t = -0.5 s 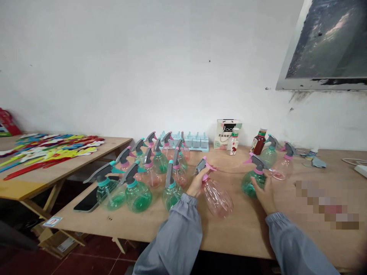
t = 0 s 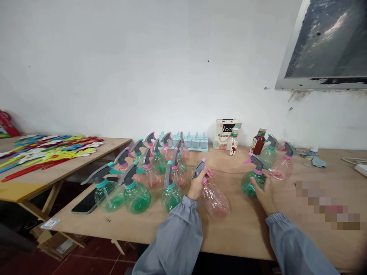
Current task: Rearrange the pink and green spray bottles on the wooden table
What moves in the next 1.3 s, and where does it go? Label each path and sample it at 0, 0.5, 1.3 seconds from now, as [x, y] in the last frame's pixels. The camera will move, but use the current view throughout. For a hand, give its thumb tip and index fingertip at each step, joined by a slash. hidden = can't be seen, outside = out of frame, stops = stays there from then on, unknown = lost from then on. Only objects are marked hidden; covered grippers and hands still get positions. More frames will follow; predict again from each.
pink spray bottle with grey and pink trigger: [213, 195] [214, 197] [209, 183]
left hand: [210, 167]/[210, 171] [212, 170]/[214, 174] [216, 187]/[208, 171]

